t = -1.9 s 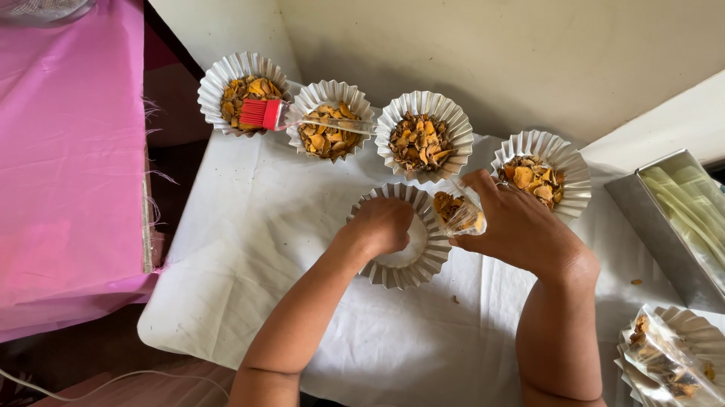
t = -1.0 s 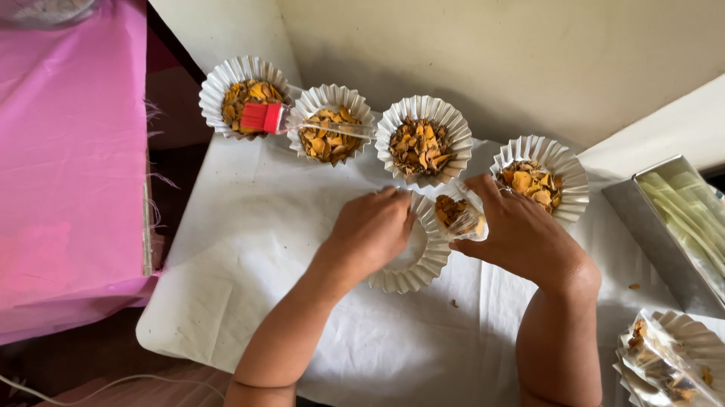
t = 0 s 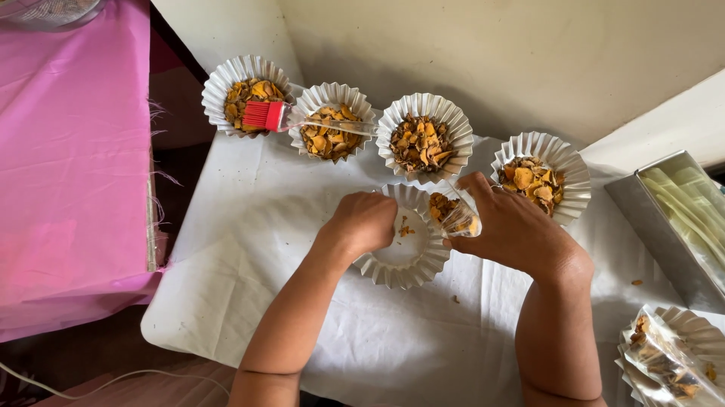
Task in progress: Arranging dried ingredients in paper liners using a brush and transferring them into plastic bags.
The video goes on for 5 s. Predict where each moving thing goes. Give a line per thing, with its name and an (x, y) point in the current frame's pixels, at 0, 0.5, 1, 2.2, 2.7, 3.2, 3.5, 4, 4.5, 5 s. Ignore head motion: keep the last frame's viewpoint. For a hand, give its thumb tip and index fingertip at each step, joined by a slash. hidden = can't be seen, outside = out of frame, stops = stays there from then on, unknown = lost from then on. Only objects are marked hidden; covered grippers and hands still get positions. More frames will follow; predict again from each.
left hand: (383, 228)/(379, 228) (396, 225)/(397, 219) (409, 227)/(410, 216) (411, 189)/(406, 196) (417, 197)/(413, 202) (396, 228)/(400, 228) (395, 226)/(400, 226) (402, 229)/(398, 230) (431, 205)/(431, 204) (446, 245)/(429, 202)
right hand: (448, 250)/(463, 189) (448, 254)/(459, 194) (447, 254)/(460, 194) (450, 254)/(459, 194) (451, 254)/(459, 191) (458, 252)/(471, 184) (455, 252)/(469, 183) (454, 251)/(467, 186) (450, 252)/(462, 189) (436, 250)/(449, 182)

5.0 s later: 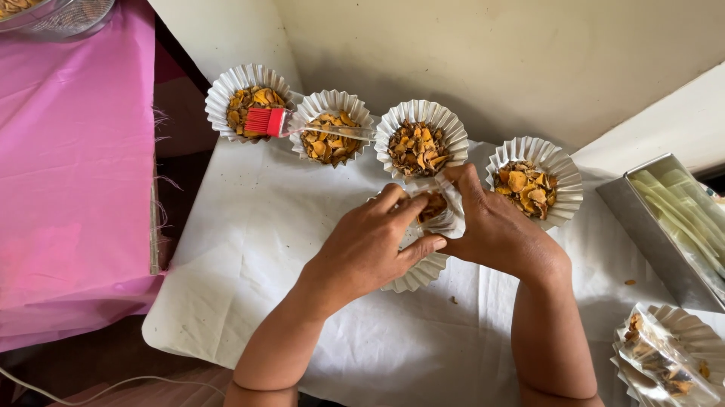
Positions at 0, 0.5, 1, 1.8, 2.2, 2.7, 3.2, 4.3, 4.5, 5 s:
clear plastic bag of dried slices: (437, 208) (434, 204) (434, 207) (435, 219) (447, 215) (613, 161) outside (686, 358) stops
left hand: (444, 242)/(427, 201) (417, 216)/(424, 195) (428, 234)/(431, 222) (418, 194)/(415, 195) (420, 198)/(412, 202) (416, 214)/(371, 234) (409, 238)/(386, 223) (390, 251)/(379, 223) (385, 250)/(373, 233) (361, 221)/(341, 210)
right hand: (435, 249)/(446, 183) (420, 240)/(442, 180) (448, 184)/(436, 182) (433, 192)/(437, 192) (432, 190)/(435, 190) (610, 170)/(584, 153) outside (654, 324)/(708, 266) (576, 280)/(585, 225) (527, 230)/(529, 215)

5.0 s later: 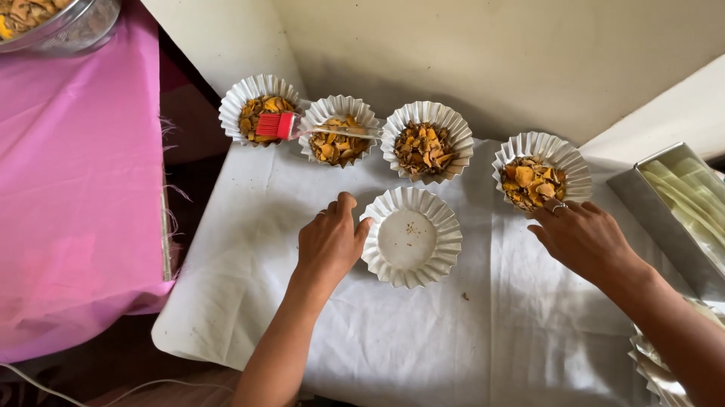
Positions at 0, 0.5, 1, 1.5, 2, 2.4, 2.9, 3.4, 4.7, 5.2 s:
fluted silver liner cup: (409, 236) (367, 229) (333, 220) (334, 212) (334, 212) (334, 212) (334, 212) (334, 212) (365, 232) (375, 220)
fluted liner cup of dried slices: (540, 176) (508, 233) (458, 238) (466, 234) stops
red silicone brush with clear handle: (304, 127) (304, 127) (304, 127) (304, 127) (303, 125) (307, 122) (365, 221) (353, 257) (380, 281) (359, 218)
dried orange slice: hidden hidden hidden hidden hidden hidden hidden hidden (475, 234) (492, 174)
left hand: (369, 223)/(349, 212) (314, 219)/(316, 206) (281, 211)/(283, 201) (290, 202)/(286, 203) (274, 182)/(271, 187) (282, 182)/(281, 185) (363, 211)/(369, 191) (356, 254)/(356, 245) (381, 265)/(379, 261) (392, 219)/(402, 194)
right hand: (535, 228)/(537, 213) (524, 284)/(501, 282) (486, 285)/(467, 284) (453, 261)/(461, 240) (388, 138)/(387, 130) (348, 131)/(359, 119) (404, 234)/(413, 213) (483, 212)/(508, 225) (469, 244)/(475, 238) (504, 188)/(487, 173)

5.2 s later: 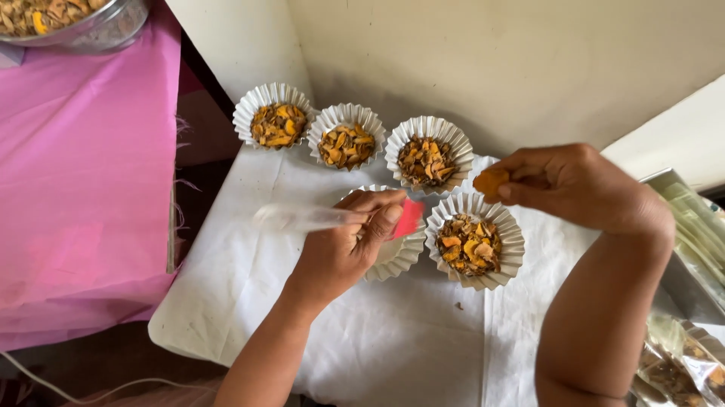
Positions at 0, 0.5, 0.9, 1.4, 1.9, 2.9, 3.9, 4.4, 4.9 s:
red silicone brush with clear handle: (362, 217) (443, 211) (403, 213) (385, 227) (396, 231) (397, 209) (404, 217) (453, 203) (427, 221)
dried orange slice: (491, 183) (507, 200) (451, 214) hidden hidden hidden hidden hidden hidden
dried orange slice: hidden hidden hidden hidden hidden hidden hidden (494, 184) (473, 190)
left hand: (395, 217)/(405, 196) (468, 207)/(480, 179) (428, 187)/(435, 165) (403, 208)/(408, 181) (414, 212)/(418, 187) (419, 190)/(418, 156) (430, 195)/(437, 170) (465, 194)/(472, 174) (450, 203)/(455, 176)
right hand: (501, 196)/(486, 182) (519, 216)/(497, 197) (455, 228)/(453, 222) (453, 224)/(455, 222) (454, 237)/(456, 244) (468, 187)/(463, 190) (469, 226)/(468, 234) (518, 175)/(498, 174) (491, 186)/(477, 182)

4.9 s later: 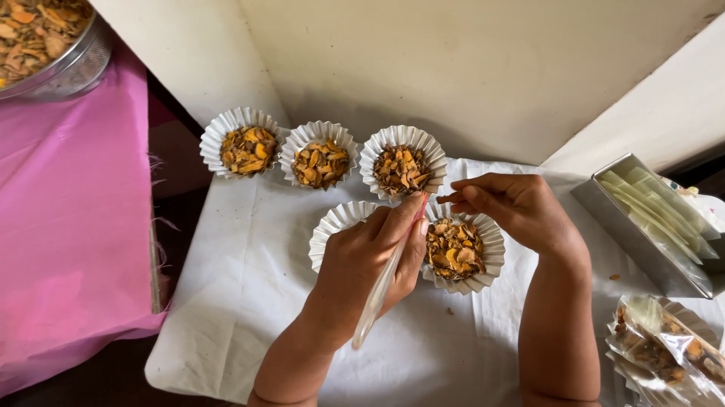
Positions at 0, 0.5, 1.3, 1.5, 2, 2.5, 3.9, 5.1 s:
red silicone brush with clear handle: (404, 240) (365, 247) (390, 244) (429, 250) (368, 246) (375, 250) (454, 238) (393, 236)
dried orange slice: hidden hidden hidden hidden hidden hidden (481, 215) (407, 239)
left hand: (424, 221)/(425, 195) (381, 235)/(380, 203) (412, 225)/(417, 200) (450, 235)/(454, 205) (386, 229)/(389, 202) (389, 235)/(391, 207) (466, 232)/(474, 207) (403, 232)/(406, 204)
right hand: (465, 194)/(452, 191) (395, 234)/(399, 231) (458, 239)/(464, 244) (471, 220)/(464, 218) (405, 223)/(401, 220) (474, 243)/(475, 239) (478, 209)/(464, 186) (419, 226)/(409, 222)

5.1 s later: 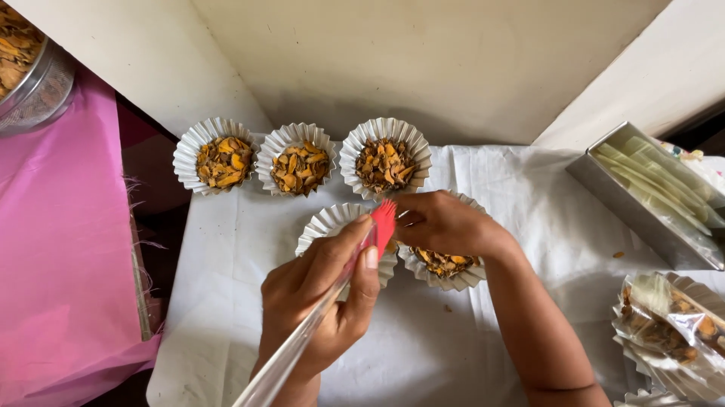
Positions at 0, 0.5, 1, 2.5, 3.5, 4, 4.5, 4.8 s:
red silicone brush with clear handle: (357, 258) (365, 266) (395, 256) (398, 249) (389, 246) (345, 263) (357, 260) (382, 244)
left hand: (369, 252)/(368, 220) (383, 247)/(383, 219) (406, 265)/(396, 225) (420, 237)/(423, 212) (402, 235)/(409, 219) (358, 246)/(360, 225) (374, 241)/(376, 221) (392, 259)/(379, 222)
right hand: (403, 228)/(393, 225) (439, 246)/(448, 236) (481, 223)/(480, 194) (462, 227)/(449, 221) (430, 199)/(415, 185) (437, 226)/(424, 220) (433, 229)/(432, 225) (456, 217)/(447, 197)

